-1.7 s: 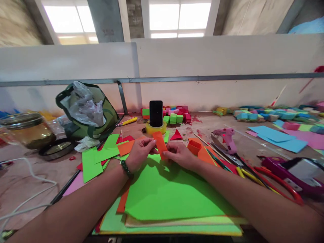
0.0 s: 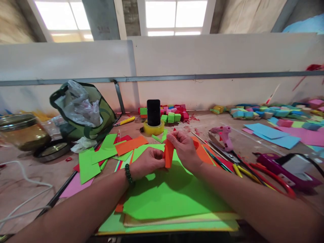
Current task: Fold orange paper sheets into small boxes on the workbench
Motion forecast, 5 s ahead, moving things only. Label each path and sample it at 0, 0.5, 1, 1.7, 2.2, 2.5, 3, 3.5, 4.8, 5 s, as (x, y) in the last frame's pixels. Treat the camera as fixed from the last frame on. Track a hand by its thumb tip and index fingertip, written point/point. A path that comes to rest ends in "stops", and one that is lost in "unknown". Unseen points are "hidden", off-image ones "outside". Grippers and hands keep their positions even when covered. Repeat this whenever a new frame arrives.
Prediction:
folded orange paper sheet: (169, 151) (169, 150) (167, 144) (160, 147) (161, 145) (161, 152) (161, 158) (159, 158) (152, 162) (153, 167)
left hand: (172, 166)/(169, 168) (167, 154)/(166, 153) (160, 144)/(158, 153) (157, 142)/(153, 148) (161, 143)/(160, 145) (161, 146)/(152, 156) (154, 158)/(161, 162) (148, 166)/(153, 166) (151, 155)/(142, 163) (150, 161)/(143, 166)
right hand: (167, 134)/(169, 139) (169, 132)/(170, 137) (173, 130)/(175, 135) (162, 145)/(165, 147) (164, 142)/(165, 145) (162, 148)/(167, 153) (162, 156)/(167, 156) (163, 157)/(167, 158) (155, 158)/(160, 161) (155, 162)/(160, 165)

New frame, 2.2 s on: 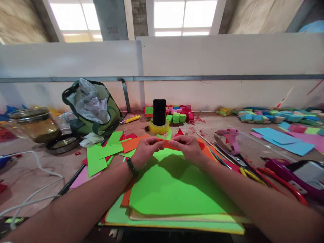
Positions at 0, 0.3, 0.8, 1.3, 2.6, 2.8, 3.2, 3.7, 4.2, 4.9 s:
folded orange paper sheet: (167, 144) (166, 151) (165, 157) (163, 157) (157, 160) (158, 165) (161, 165) (160, 164) (161, 165) (157, 164)
left hand: (167, 142)/(165, 144) (166, 146)/(156, 155) (158, 157)/(165, 162) (153, 165)/(157, 164) (156, 154)/(147, 161) (154, 160)/(147, 164) (150, 164)/(160, 167) (152, 170)/(157, 170) (151, 171)/(160, 172) (144, 171)/(154, 172)
right hand: (169, 141)/(170, 145) (167, 148)/(172, 153) (167, 155)/(171, 156) (168, 156)/(172, 158) (160, 157)/(165, 160) (160, 161)/(165, 164) (163, 161)/(161, 160) (167, 173)/(164, 175) (172, 171)/(165, 172) (167, 172)/(158, 170)

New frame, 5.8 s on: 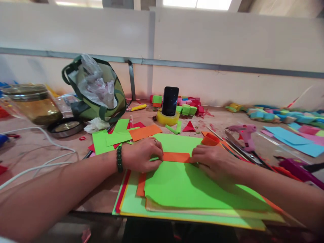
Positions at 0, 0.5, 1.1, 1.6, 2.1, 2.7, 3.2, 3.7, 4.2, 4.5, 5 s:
folded orange paper sheet: (176, 157) (174, 153) (174, 156) (172, 160) (174, 156) (173, 151) (176, 150) (177, 149) (176, 156) (174, 154) (173, 152)
left hand: (160, 162)/(163, 164) (168, 153)/(167, 153) (171, 151)/(164, 159) (161, 166)/(166, 169) (167, 166)/(167, 157) (168, 151)/(165, 155) (170, 153)/(166, 152) (170, 151)/(170, 150) (169, 155)/(179, 143) (171, 153)/(171, 137) (171, 151)/(174, 146)
right hand: (196, 162)/(190, 165) (177, 155)/(181, 156) (182, 147)/(184, 152) (184, 165)/(180, 170) (179, 160)/(177, 156) (185, 165)/(181, 166) (184, 147)/(181, 135) (189, 137)/(183, 147) (181, 147)/(177, 142) (179, 152)/(176, 137) (184, 141)/(184, 130)

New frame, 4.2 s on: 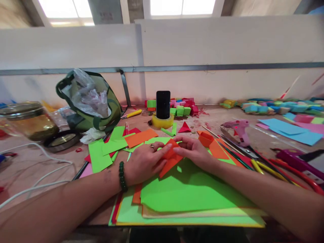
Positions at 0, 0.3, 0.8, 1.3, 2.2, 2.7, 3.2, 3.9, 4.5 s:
folded orange paper sheet: (170, 159) (169, 157) (167, 156) (160, 155) (173, 162) (171, 163) (170, 159) (170, 163) (173, 163)
left hand: (164, 158)/(172, 146) (165, 157)/(165, 141) (164, 155)/(168, 149) (166, 152)/(166, 155) (167, 163)/(170, 157) (168, 169)/(158, 166) (171, 179)/(154, 166) (163, 162)/(166, 156) (157, 176)/(155, 177)
right hand: (173, 149)/(171, 145) (172, 155)/(169, 139) (176, 143)/(176, 132) (184, 136)/(175, 141) (182, 153)/(175, 156) (176, 154)/(178, 161) (182, 150)/(180, 150) (177, 162)/(175, 156) (189, 166)/(196, 171)

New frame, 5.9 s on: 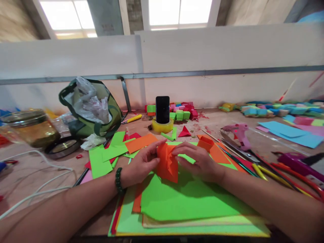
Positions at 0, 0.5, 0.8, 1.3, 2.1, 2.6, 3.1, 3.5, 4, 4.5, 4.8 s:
folded orange paper sheet: (168, 163) (167, 165) (166, 161) (158, 158) (171, 153) (170, 155) (167, 146) (167, 146) (169, 147) stops
left hand: (164, 160)/(166, 140) (157, 159)/(163, 140) (163, 156)/(159, 141) (155, 154)/(156, 141) (156, 163)/(163, 156) (154, 163)/(166, 160) (166, 157)/(164, 154) (164, 156)/(165, 154) (167, 156)/(163, 150) (168, 153)/(165, 156) (168, 154)/(164, 154)
right hand: (179, 159)/(173, 157) (181, 158)/(176, 161) (177, 154)/(174, 149) (179, 159)/(168, 148) (182, 152)/(180, 155) (181, 159)/(172, 155) (177, 151)/(174, 151) (176, 151)/(176, 154) (174, 150)/(170, 150) (173, 150)/(172, 157) (173, 153)/(172, 158)

